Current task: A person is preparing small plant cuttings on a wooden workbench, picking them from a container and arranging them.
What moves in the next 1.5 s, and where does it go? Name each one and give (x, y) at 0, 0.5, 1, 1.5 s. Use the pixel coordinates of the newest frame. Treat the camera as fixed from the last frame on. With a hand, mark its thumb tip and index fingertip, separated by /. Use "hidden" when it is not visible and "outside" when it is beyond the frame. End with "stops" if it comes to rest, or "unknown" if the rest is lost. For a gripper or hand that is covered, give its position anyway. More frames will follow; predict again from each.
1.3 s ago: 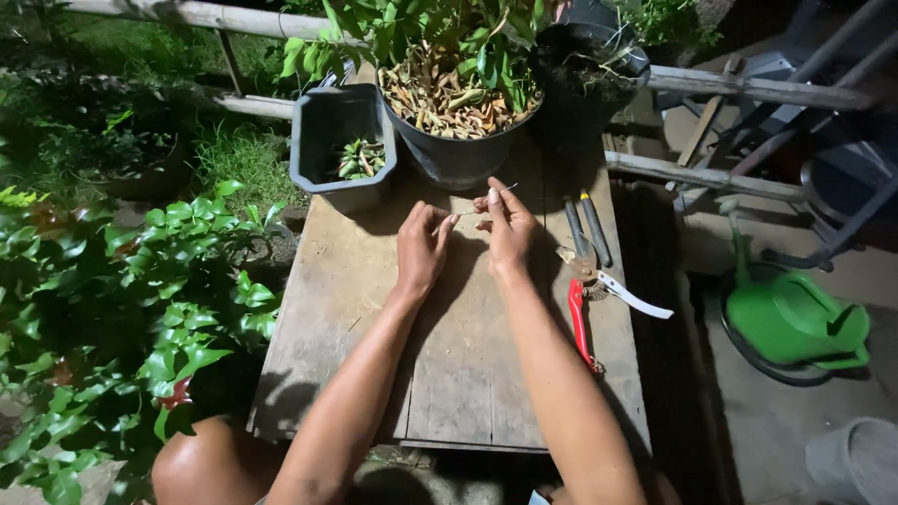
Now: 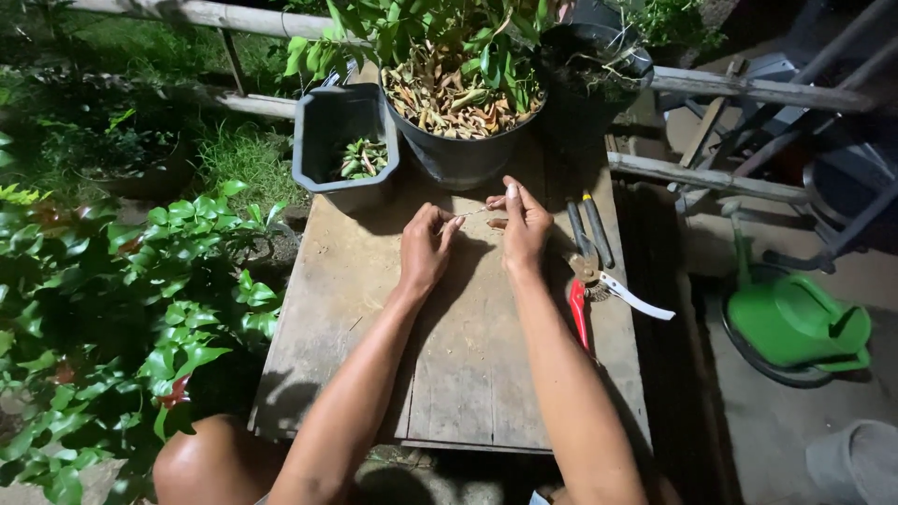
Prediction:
left hand: (464, 221)/(454, 224) (463, 219)/(454, 222) (464, 217)/(457, 221) (442, 204)/(457, 216)
right hand: (511, 187)/(507, 175) (513, 187)/(507, 174) (484, 195)/(479, 188) (472, 199)/(474, 193)

